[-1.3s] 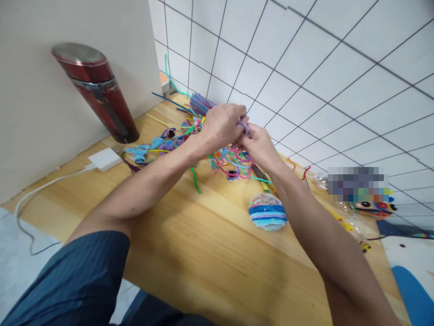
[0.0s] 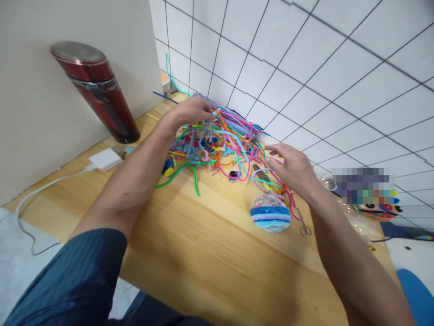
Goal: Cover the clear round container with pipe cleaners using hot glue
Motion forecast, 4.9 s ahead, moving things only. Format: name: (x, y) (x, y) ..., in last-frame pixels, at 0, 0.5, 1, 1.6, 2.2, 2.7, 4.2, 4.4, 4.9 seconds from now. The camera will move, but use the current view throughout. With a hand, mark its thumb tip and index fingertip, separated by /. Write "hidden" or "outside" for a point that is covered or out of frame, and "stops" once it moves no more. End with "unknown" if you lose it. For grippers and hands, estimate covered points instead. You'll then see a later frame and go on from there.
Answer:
tangle of multicolored pipe cleaners: (214, 145) (213, 143) (224, 149) (220, 144) (216, 139) (222, 146) (222, 146) (228, 148) (222, 145)
mint green pipe cleaner: hidden hidden hidden hidden hidden (210, 90) (285, 126) (275, 166) (272, 169)
orange pipe cleaner: hidden (236, 80) (211, 114) (205, 116) (199, 114) hidden hidden hidden hidden
light blue pipe cleaner: (227, 134) (231, 124) hidden hidden hidden hidden hidden hidden hidden
left hand: (212, 120)/(210, 121) (234, 104)/(233, 111) (214, 138)/(211, 136) (213, 121)/(208, 117) (195, 89)/(198, 89) (193, 71)/(196, 65) (240, 124)/(241, 119) (223, 148)/(221, 145) (215, 119)/(212, 119)
right hand: (266, 157)/(261, 150) (236, 142)/(232, 132) (247, 149)/(241, 149) (253, 157)/(247, 156) (270, 165)/(264, 162) (279, 173)/(274, 171) (298, 154)/(292, 154) (289, 179)/(288, 172) (293, 189)/(290, 184)

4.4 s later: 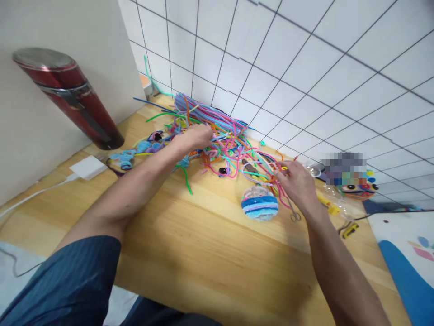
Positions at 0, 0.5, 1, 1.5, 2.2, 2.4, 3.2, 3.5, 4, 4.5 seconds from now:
tangle of multicolored pipe cleaners: (214, 145) (209, 144) (209, 144) (209, 144) (209, 144) (210, 145) (203, 140) (201, 137) (199, 134) (194, 133)
left hand: (210, 146)/(208, 144) (199, 118)/(196, 119) (210, 124)/(207, 127) (183, 122)/(186, 124) (196, 122)/(199, 109) (209, 148)/(214, 142) unknown
right hand: (275, 169)/(274, 164) (279, 179)/(277, 175) (276, 179)/(272, 177) (274, 180)/(270, 179) (275, 181)/(272, 179) (273, 181)/(269, 179) (270, 181)/(264, 179) (270, 181)/(263, 179) (311, 179)/(301, 171) (285, 213)/(276, 207)

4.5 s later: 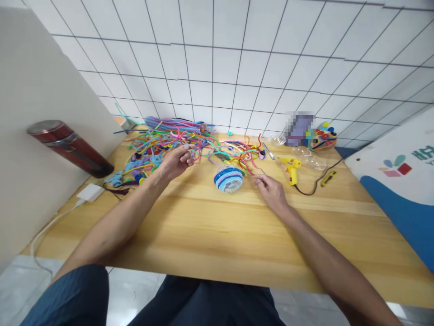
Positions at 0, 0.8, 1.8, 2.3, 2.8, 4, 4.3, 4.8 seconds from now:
yellow hot glue gun: (292, 168) (292, 168) (292, 168) (292, 168) (295, 169) (255, 190) (249, 192) (250, 192)
left hand: (193, 147)/(195, 147) (197, 155)/(191, 160) (230, 192)/(231, 165) (231, 201)/(225, 165) (232, 196)/(226, 165) (230, 192)/(224, 162) stops
right hand: (258, 181)/(251, 179) (254, 182)/(248, 181) (253, 185)/(248, 180) (238, 197)/(238, 179) (293, 177)/(303, 180) (258, 193)/(251, 177) (253, 194)/(246, 180) (252, 191)/(247, 180)

